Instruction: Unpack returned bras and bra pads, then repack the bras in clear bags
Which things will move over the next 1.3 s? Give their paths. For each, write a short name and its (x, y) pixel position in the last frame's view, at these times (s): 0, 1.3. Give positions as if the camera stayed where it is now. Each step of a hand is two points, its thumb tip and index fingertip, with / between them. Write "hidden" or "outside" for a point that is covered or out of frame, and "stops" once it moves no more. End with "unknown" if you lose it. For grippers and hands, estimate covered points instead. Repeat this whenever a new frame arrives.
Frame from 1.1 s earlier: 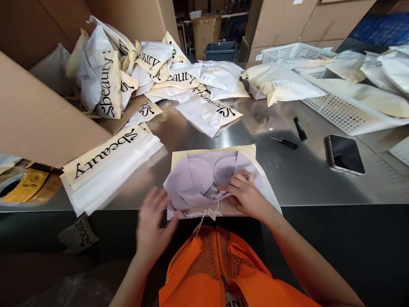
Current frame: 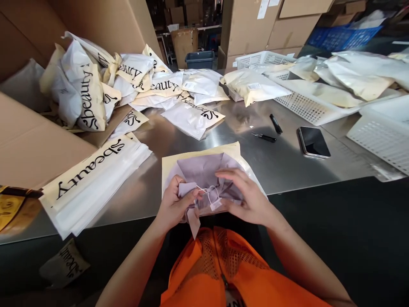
left hand: (198, 189)/(184, 189) (201, 215)/(200, 218)
right hand: (221, 198)/(215, 176) (206, 189)/(203, 190)

